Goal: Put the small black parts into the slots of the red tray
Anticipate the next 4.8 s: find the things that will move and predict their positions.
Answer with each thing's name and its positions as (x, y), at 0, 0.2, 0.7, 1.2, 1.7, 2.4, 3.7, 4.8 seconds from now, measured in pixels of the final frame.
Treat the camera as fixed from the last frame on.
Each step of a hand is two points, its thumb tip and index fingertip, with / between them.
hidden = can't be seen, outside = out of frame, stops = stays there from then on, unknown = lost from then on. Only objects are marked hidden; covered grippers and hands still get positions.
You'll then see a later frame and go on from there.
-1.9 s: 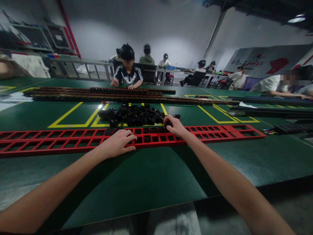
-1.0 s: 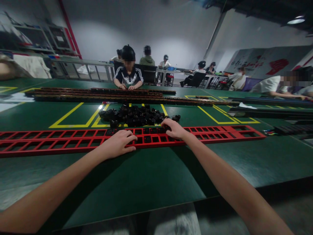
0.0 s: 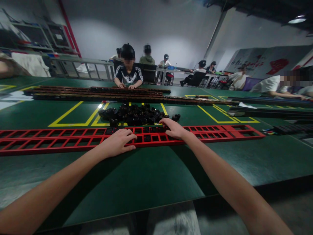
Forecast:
long red slotted tray: (142, 136) (142, 136) (142, 136) (142, 136) (139, 136) (128, 133) stops
small black plastic part: (167, 128) (167, 128) (167, 128) (167, 128) (153, 126) stops
small black plastic part: hidden hidden hidden hidden (172, 121) (167, 119) (169, 120) (164, 122)
left hand: (135, 146)/(137, 140) (135, 146)/(137, 140) (135, 146)/(136, 140) (136, 146)/(135, 140) (132, 145)/(131, 139) (120, 140)/(119, 137) (121, 137)/(119, 137) (122, 137)/(119, 137)
right hand: (167, 131)/(159, 124) (167, 130)/(159, 124) (167, 126)/(162, 127) (167, 125)/(162, 127) (173, 119)/(171, 120) (170, 122)/(166, 118) (168, 122)/(166, 118) (164, 126)/(160, 118)

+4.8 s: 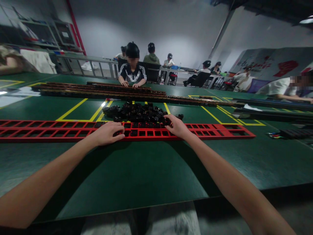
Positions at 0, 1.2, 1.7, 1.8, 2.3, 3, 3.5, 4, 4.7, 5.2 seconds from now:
right hand: (167, 125)/(163, 117) (164, 127)/(161, 120) (164, 127)/(160, 120) (163, 127)/(160, 121) (164, 125)/(160, 124) (164, 126)/(161, 125) (168, 121)/(167, 121) (169, 122)/(170, 120) (170, 122)/(170, 120) (173, 121)/(172, 114)

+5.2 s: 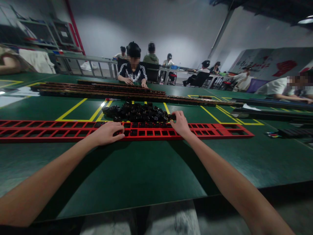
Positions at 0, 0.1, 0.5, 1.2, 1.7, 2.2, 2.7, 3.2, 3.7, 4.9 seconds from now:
small black plastic part: (173, 117) (172, 118) (171, 118) (173, 118) (173, 118) (170, 119) (170, 120) (169, 121) stops
right hand: (172, 120)/(171, 114) (172, 121)/(171, 115) (170, 119)/(168, 116) (171, 119)/(171, 117) (172, 118)/(170, 116) (173, 120)/(167, 118) (171, 122)/(166, 120) (169, 123)/(165, 120) (171, 125)/(164, 121) (169, 126)/(165, 123)

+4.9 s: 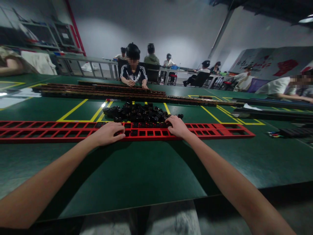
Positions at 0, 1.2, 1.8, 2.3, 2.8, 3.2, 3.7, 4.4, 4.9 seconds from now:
left hand: (125, 134)/(123, 135) (123, 125)/(123, 122) (124, 125)/(123, 119) (124, 127)/(129, 122) (129, 130)/(129, 122) (130, 131)/(129, 121) (130, 130)/(130, 120) (132, 133)/(134, 122) (129, 132)/(132, 125)
right hand: (169, 126)/(165, 123) (169, 126)/(164, 123) (172, 123)/(170, 125) (171, 123)/(169, 125) (171, 123)/(168, 124) (172, 123)/(169, 123) (173, 121)/(172, 123) (171, 124)/(170, 125) (171, 124)/(170, 125)

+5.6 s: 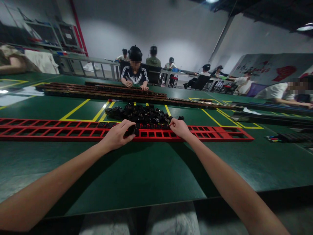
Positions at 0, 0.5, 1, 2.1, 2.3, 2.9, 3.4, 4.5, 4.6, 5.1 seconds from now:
small black plastic part: (131, 130) (125, 125) (126, 127) (128, 130) (128, 132) stops
left hand: (134, 134)/(136, 124) (127, 126)/(125, 124) (129, 129)/(129, 123) (127, 134)/(132, 127) (128, 135)/(133, 130) (127, 136)/(133, 132) (127, 136)/(133, 133) (129, 132)/(132, 132) stops

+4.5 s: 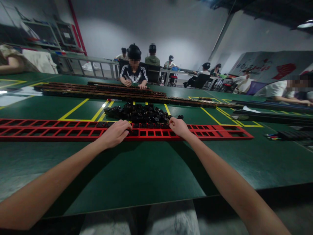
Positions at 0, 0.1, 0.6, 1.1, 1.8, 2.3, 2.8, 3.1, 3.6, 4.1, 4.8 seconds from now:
left hand: (128, 131)/(131, 131) (127, 130)/(130, 131) (127, 130)/(131, 132) (123, 129)/(131, 132) stops
right hand: (171, 124)/(169, 125) (171, 124)/(169, 125) (171, 124)/(169, 125) (171, 124)/(169, 125) (171, 124)/(169, 125) (180, 118)/(178, 118) (181, 121)/(178, 118) (180, 121)/(177, 119) (181, 119)/(177, 119) (180, 119)/(175, 118) (178, 118)/(176, 116)

